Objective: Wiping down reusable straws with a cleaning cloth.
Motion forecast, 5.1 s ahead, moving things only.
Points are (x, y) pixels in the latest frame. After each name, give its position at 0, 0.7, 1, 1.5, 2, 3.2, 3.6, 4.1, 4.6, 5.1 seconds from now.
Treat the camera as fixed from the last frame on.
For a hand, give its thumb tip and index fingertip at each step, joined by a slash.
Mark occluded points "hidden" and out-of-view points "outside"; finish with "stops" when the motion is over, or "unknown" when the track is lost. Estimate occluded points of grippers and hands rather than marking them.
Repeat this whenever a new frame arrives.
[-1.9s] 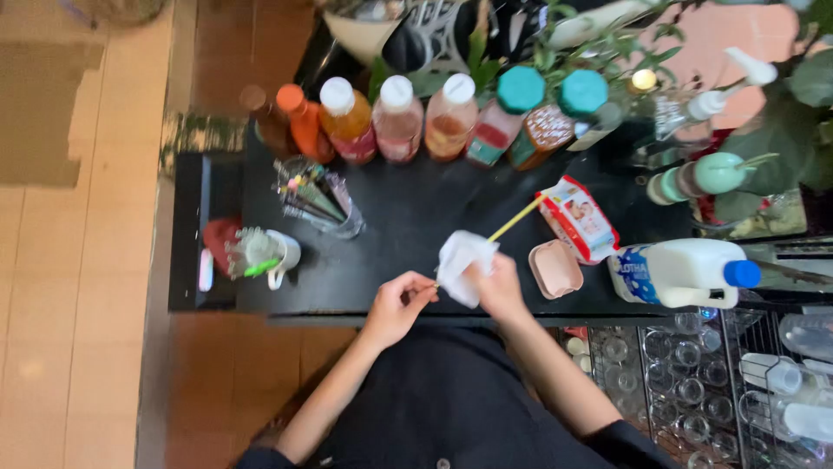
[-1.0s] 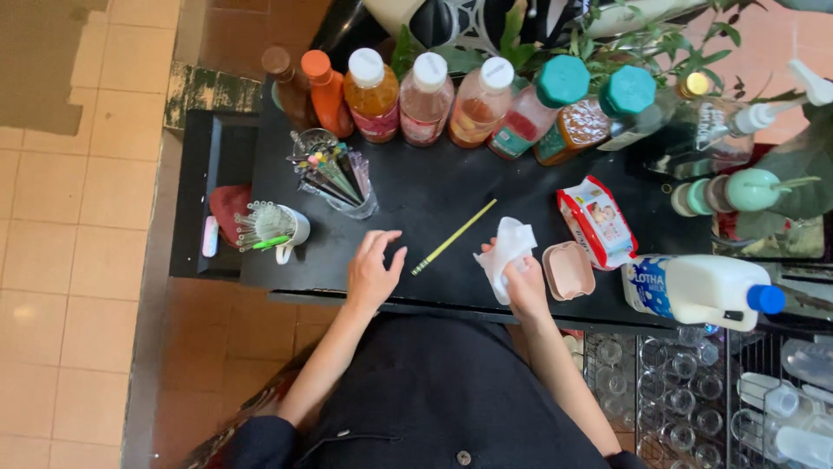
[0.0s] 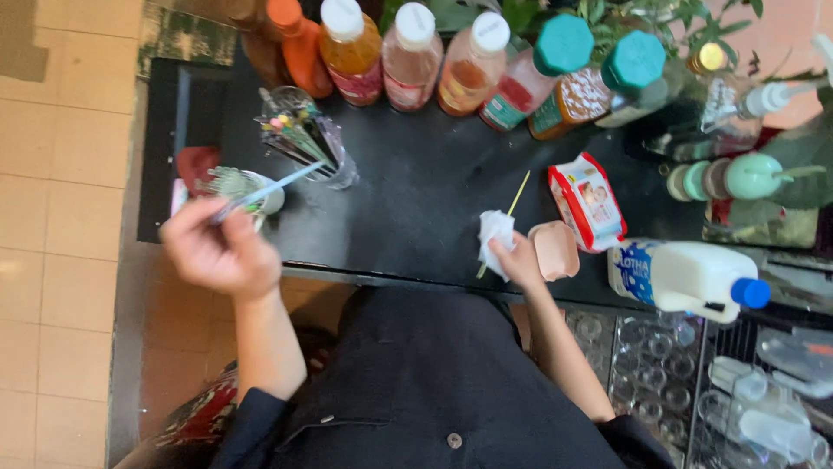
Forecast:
white cleaning wipe: (496, 240) (461, 212) (476, 209) (459, 239) (473, 250) (425, 244) (436, 237) (420, 238) (428, 250) (432, 241)
light blue stirrer straw: (269, 189) (465, 199) (449, 221) (442, 230) (447, 237) (423, 231) (433, 222) (425, 227) (424, 235) (438, 232)
left hand: (234, 210)/(213, 206) (384, 240)/(385, 237) (403, 253)/(409, 242) (403, 249)/(406, 239) (406, 247)/(414, 237) (408, 233)/(405, 233) (410, 230)/(409, 227) (409, 229)/(408, 226) (418, 238)/(399, 236) (420, 232)/(407, 231)
right hand: (488, 243)/(486, 237) (456, 201)/(449, 173) (464, 196)/(448, 182) (445, 229)/(433, 198) (467, 239)/(447, 219) (425, 238)/(415, 222) (432, 232)/(426, 216) (421, 235)/(411, 219) (431, 243)/(421, 228) (432, 245)/(421, 232)

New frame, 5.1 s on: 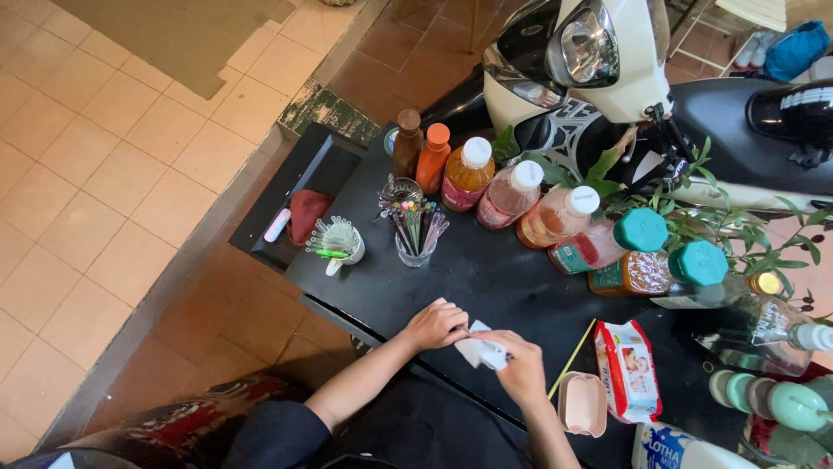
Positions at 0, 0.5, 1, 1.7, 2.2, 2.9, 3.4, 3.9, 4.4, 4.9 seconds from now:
white cleaning wipe: (483, 349) (489, 342) (476, 350) (482, 340) (486, 337) (470, 336) (502, 350) (476, 352) (497, 350) (500, 352)
light blue stirrer straw: (484, 343) (480, 331) (473, 335) (485, 338) (481, 325) (470, 327) (481, 333) (479, 348) (482, 332) (480, 332)
right hand: (482, 352)/(476, 336) (492, 338)/(490, 325) (473, 349)/(475, 329) (483, 344)/(479, 328) (490, 334)/(487, 320) (475, 338)/(471, 322) (505, 348)/(500, 332) (479, 356)/(463, 336) (505, 351)/(493, 330) (501, 354)/(495, 329)

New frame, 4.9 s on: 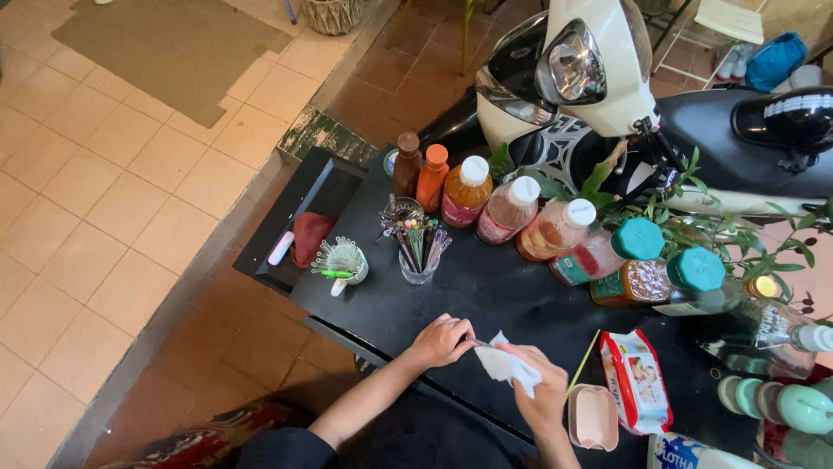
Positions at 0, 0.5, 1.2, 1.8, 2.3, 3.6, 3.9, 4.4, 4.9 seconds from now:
white cleaning wipe: (508, 365) (484, 350) (505, 379) (507, 365) (496, 367) (493, 345) (483, 346) (465, 344) (509, 357)
right hand: (508, 366)/(501, 342) (488, 352)/(481, 332) (493, 376)/(491, 356) (508, 363)/(501, 344) (487, 361)/(486, 340) (498, 342)/(491, 323) (484, 352)/(477, 327) (478, 348)/(472, 328) (506, 353)/(499, 334)

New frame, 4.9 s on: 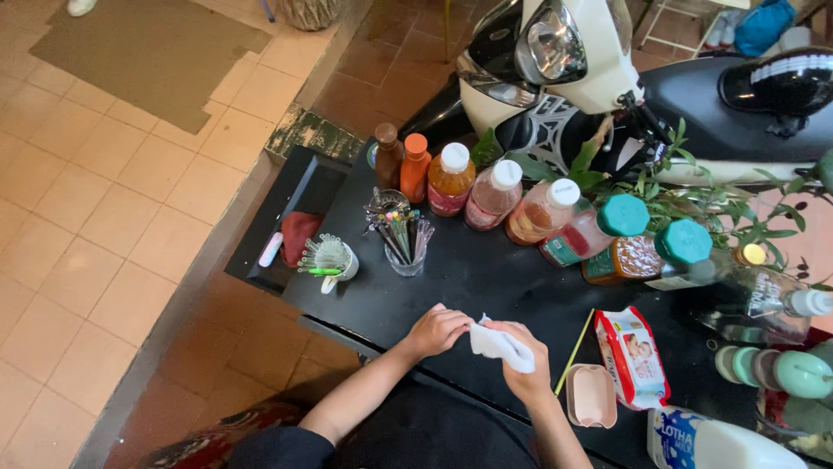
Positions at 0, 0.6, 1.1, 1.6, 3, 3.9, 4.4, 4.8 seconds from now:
white cleaning wipe: (500, 345) (469, 331) (490, 350) (471, 324) (510, 330) (486, 342) (500, 350) (525, 343)
light blue stirrer straw: (479, 324) (478, 322) (475, 328) (486, 323) (482, 331) (475, 326) (477, 329) (514, 333)
left hand: (467, 328)/(468, 325) (460, 333)/(463, 326) (464, 330)/(465, 328) (460, 332)/(464, 322) (471, 338)/(454, 329) (458, 324)/(465, 323) (463, 328)/(464, 324) (434, 317)/(437, 321)
right hand: (497, 341)/(488, 323) (484, 331)/(472, 313) (490, 340)/(492, 321) (480, 324)/(474, 314) (506, 326)/(498, 314) (492, 339)/(488, 321) (496, 347)/(496, 331) (523, 336)/(526, 324)

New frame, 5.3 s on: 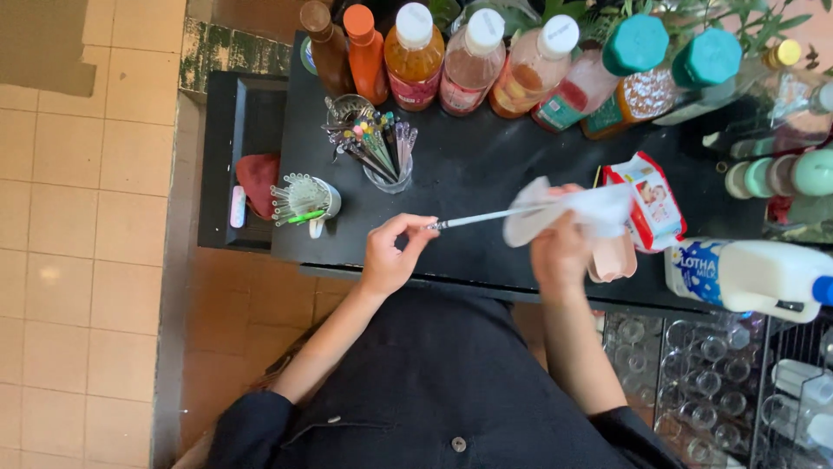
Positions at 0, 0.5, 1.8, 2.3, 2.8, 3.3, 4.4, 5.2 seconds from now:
white cleaning wipe: (568, 211) (506, 234) (571, 219) (598, 229) (602, 247) (714, 238) (559, 257) (487, 237)
light blue stirrer straw: (510, 212) (571, 220) (509, 219) (540, 245) (564, 260) (572, 232) (582, 220) (582, 220)
left hand: (435, 234)/(432, 224) (474, 232)/(478, 223) (419, 222)/(423, 233) (484, 263)/(490, 254) (514, 279)/(516, 272) (532, 279)/(530, 274) (422, 188)/(413, 179) (337, 162)/(331, 152)
right hand: (569, 206)/(569, 188) (497, 235)/(497, 217) (562, 214)/(567, 202) (591, 228)/(599, 217) (589, 245)/(592, 233) (698, 237)/(699, 226) (549, 269)/(539, 247) (479, 248)/(466, 230)

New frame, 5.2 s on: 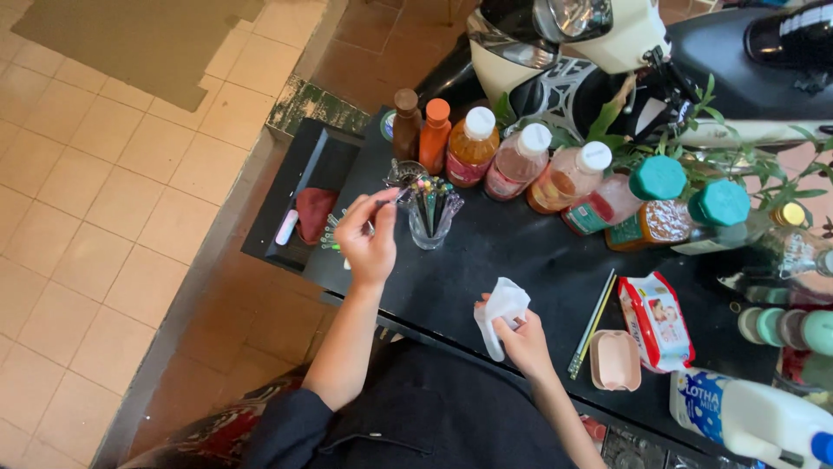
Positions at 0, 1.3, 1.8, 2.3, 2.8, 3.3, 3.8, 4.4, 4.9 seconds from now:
white cleaning wipe: (502, 310) (577, 294) (655, 313) (654, 312) (535, 307) (519, 302) (523, 299) (509, 301) (517, 302)
black stirrer straw: (409, 198) (540, 300) (570, 318) (566, 320) (527, 299) (513, 294) (500, 298) stops
left hand: (397, 201)/(394, 192) (478, 331)/(488, 310) (506, 332)/(515, 321) (512, 337)/(518, 323) (484, 320)/(489, 309) (464, 315)/(473, 305) (479, 309)/(482, 301) (483, 300)/(484, 295) (483, 295)/(486, 292)
right hand: (493, 318)/(485, 299) (575, 281)/(554, 268) (652, 297)/(627, 285) (646, 295)/(618, 286) (518, 300)/(502, 291) (505, 290)/(486, 284) (512, 289)/(497, 277) (497, 298)/(493, 284) (503, 298)/(500, 285)

